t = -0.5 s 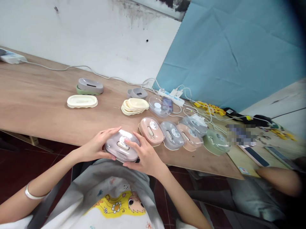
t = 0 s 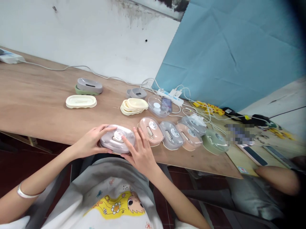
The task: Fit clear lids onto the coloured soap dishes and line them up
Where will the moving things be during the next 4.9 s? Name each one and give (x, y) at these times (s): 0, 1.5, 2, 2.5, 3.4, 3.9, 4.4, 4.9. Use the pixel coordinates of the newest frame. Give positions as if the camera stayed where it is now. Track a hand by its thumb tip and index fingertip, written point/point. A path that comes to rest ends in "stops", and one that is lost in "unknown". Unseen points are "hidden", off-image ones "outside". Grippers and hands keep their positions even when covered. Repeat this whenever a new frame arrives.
lilac soap dish with clear lid: (117, 139) (108, 104) (106, 111) (117, 93) stops
pink soap dish with clear lid: (151, 131) (115, 131) (107, 98) (117, 84) (120, 83) stops
cream soap dish tray: (138, 104) (138, 104) (138, 104) (138, 104) (130, 127) hidden hidden hidden
lilac slotted soap dish: (89, 85) (89, 85) (89, 85) (89, 85) (93, 86) (135, 126) (132, 121) (138, 125)
clear lid with sticker: (158, 106) (158, 106) (158, 106) (158, 106) (158, 106) (159, 106) (145, 97) (134, 115)
left hand: (113, 150)/(117, 128) (103, 116)/(105, 104) (113, 116)/(106, 100) (120, 97)/(114, 87) (93, 89)/(89, 88) (129, 133)/(128, 131) (127, 127)/(127, 126) (133, 130)/(132, 129)
right hand: (122, 155)/(122, 138) (121, 143)/(114, 134) (113, 107)/(105, 98) (122, 93)/(118, 77) (127, 134)/(126, 131) (156, 114)/(155, 107) (158, 101)/(157, 91) (140, 110)/(139, 108)

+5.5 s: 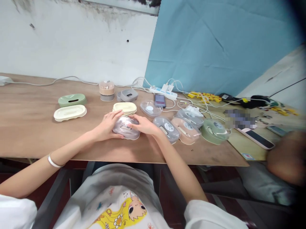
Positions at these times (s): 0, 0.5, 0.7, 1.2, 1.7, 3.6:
lilac slotted soap dish: (126, 128) (123, 127) (121, 126) (121, 126) (101, 115) (92, 101)
clear lid with sticker: (126, 125) (123, 124) (121, 123) (121, 123) (102, 112) (91, 98)
cream soap dish tray: (125, 107) (125, 107) (125, 107) (125, 107) (125, 107) (116, 141)
grey slotted soap dish: (128, 95) (128, 95) (128, 95) (128, 95) (127, 95) (124, 131)
left hand: (124, 138)/(126, 112) (122, 132)/(124, 116) (122, 133)/(123, 116) (121, 132)/(123, 114) (104, 120)/(97, 109) (113, 148)/(109, 118)
right hand: (128, 125)/(127, 117) (123, 123)/(121, 115) (122, 139)/(119, 115) (122, 134)/(120, 116) (129, 104)/(128, 98) (115, 136)/(114, 135)

